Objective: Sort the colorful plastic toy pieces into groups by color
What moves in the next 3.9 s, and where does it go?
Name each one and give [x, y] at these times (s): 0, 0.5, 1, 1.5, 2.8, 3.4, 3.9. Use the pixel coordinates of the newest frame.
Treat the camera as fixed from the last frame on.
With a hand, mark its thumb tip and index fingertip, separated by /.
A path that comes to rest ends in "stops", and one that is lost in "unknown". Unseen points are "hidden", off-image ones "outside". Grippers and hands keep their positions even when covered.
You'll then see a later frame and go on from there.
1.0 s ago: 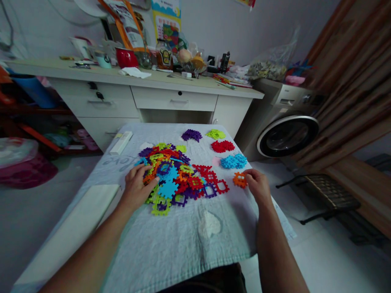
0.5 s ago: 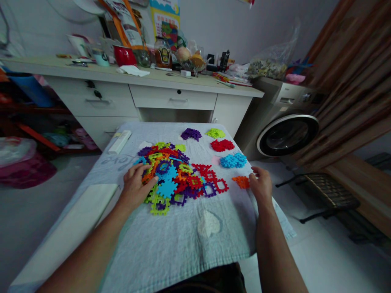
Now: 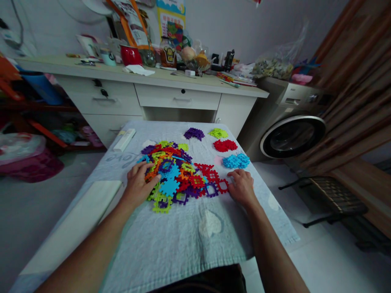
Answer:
red square frame piece: [222, 186] [222, 186] [223, 186] [229, 144] hidden hidden hidden
red toothed piece: [211, 171] [211, 171] [211, 171] [211, 171] [208, 167] [224, 143] [228, 143]
right hand: [233, 184]/[228, 176] [235, 180]/[230, 173] [227, 192]/[219, 178] [230, 149]/[227, 142] [211, 170]/[204, 168] [228, 142]/[224, 143] [234, 141]/[232, 139]

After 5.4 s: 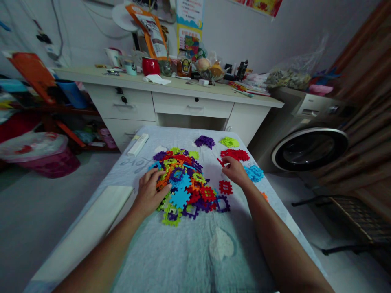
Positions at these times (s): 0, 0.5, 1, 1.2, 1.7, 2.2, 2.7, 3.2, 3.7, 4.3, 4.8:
red toothed piece: [221, 163] [233, 151] [232, 153] hidden hidden hidden hidden hidden hidden hidden hidden
red square lattice piece: [225, 187] [225, 187] [225, 187] [225, 187] [224, 186] [228, 172] [233, 152] [231, 153] hidden hidden hidden
red square cutout piece: [208, 194] [208, 194] [208, 194] [208, 194] [208, 194] [208, 194] [208, 194] [208, 194] [209, 192] [211, 181] [238, 153]
right hand: [225, 168]/[221, 161] [238, 153]/[235, 150] [239, 151]/[237, 148] [236, 156]/[234, 154] [226, 191]/[223, 183] [233, 170]/[231, 169] [236, 151]/[236, 149] [235, 154]/[233, 153] [209, 206]/[206, 187] [209, 190]/[212, 176] [237, 157]/[239, 149]

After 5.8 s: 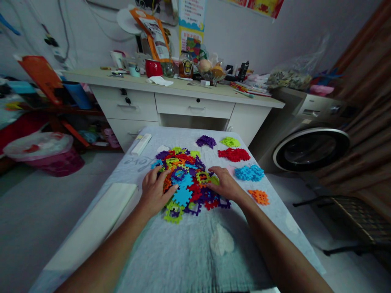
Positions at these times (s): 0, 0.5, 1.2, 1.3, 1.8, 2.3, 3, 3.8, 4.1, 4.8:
lime green frame piece: [203, 177] [206, 179] [230, 138] [230, 138] [228, 139] [228, 139] [228, 139] hidden hidden hidden
lime green solid piece: [214, 181] [214, 181] [214, 181] [214, 181] [214, 181] [214, 181] [214, 181] [217, 181] [221, 174] [218, 179]
left hand: [175, 184]/[171, 172] [182, 200]/[176, 173] [178, 185]/[172, 170] [177, 185]/[172, 170] [177, 184]/[173, 170] [177, 184]/[173, 170] [174, 181]/[173, 171] stops
right hand: [208, 185]/[206, 172] [205, 188]/[205, 173] [229, 144]/[232, 137] [230, 143]/[233, 137] [230, 142]/[235, 136] [231, 142]/[231, 140] [232, 140]/[231, 138] [218, 187]/[217, 174] [224, 176]/[223, 173] [217, 185]/[219, 174]

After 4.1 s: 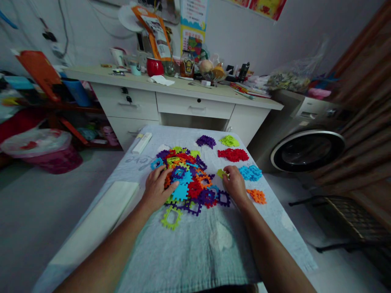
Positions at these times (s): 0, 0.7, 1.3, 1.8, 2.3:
lime green solid piece: [221, 173] [217, 178] [231, 140] stops
right hand: [224, 175]/[223, 172] [217, 184]/[218, 174] [232, 143]/[234, 140] [233, 141]/[233, 138] [235, 141]/[232, 137]

